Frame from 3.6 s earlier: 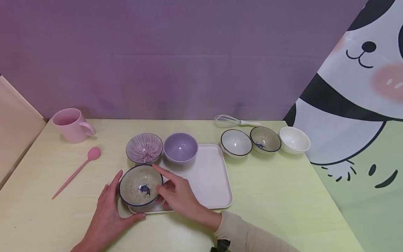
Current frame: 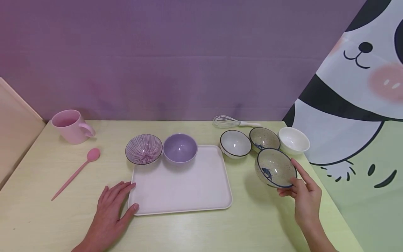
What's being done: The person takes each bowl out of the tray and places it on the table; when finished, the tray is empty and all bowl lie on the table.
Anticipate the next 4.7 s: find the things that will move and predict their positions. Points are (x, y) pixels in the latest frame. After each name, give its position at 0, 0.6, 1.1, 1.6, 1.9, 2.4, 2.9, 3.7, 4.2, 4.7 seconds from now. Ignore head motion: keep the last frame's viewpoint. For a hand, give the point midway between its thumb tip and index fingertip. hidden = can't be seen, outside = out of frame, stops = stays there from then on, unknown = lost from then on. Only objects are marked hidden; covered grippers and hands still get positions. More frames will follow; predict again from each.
beige bowl with blue fish: (276, 169) (293, 170) (303, 171) (307, 172) stops
right hand: (298, 167) (313, 169) (322, 172) (327, 174) (328, 174) (327, 173) (329, 172) (323, 169) (299, 160) (267, 156)

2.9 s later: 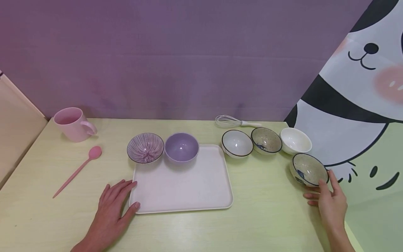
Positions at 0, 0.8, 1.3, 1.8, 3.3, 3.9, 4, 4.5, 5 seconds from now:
right hand: (330, 173) (324, 170) (301, 162) (269, 157) (206, 150) (201, 147) (201, 146) (202, 146) (204, 146)

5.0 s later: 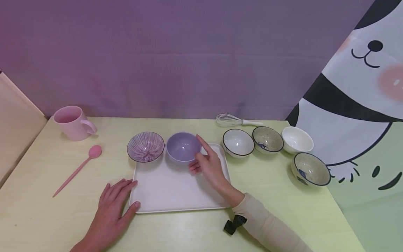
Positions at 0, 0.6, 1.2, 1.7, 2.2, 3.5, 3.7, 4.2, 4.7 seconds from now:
plain purple bowl: (184, 148) (192, 152) (208, 161) (222, 170) (237, 175) (273, 176) (275, 175) (279, 173) (279, 171)
right hand: (205, 145) (213, 148) (229, 158) (243, 165) (258, 170) (292, 174) (295, 174) (298, 172) (299, 171)

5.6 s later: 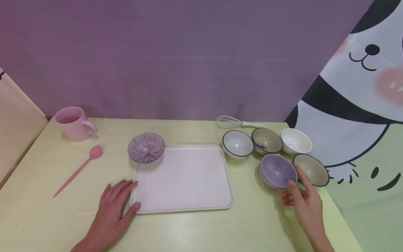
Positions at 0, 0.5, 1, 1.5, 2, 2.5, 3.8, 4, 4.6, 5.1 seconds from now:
purple striped bowl: (147, 148) (147, 148) (147, 148) (147, 148) (147, 148) (147, 148) (147, 148) (147, 148) (146, 149) (156, 146)
right hand: (296, 171) (282, 169) (255, 166) (227, 165) (204, 164) (184, 165) (168, 141) (167, 143) (169, 143) (179, 141)

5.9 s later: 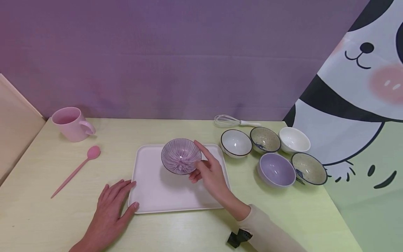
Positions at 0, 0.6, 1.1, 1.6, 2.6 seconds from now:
purple striped bowl: (181, 157) (201, 164) (216, 170) (231, 174) (245, 178)
right hand: (204, 151) (223, 160) (236, 165) (252, 170) (265, 175)

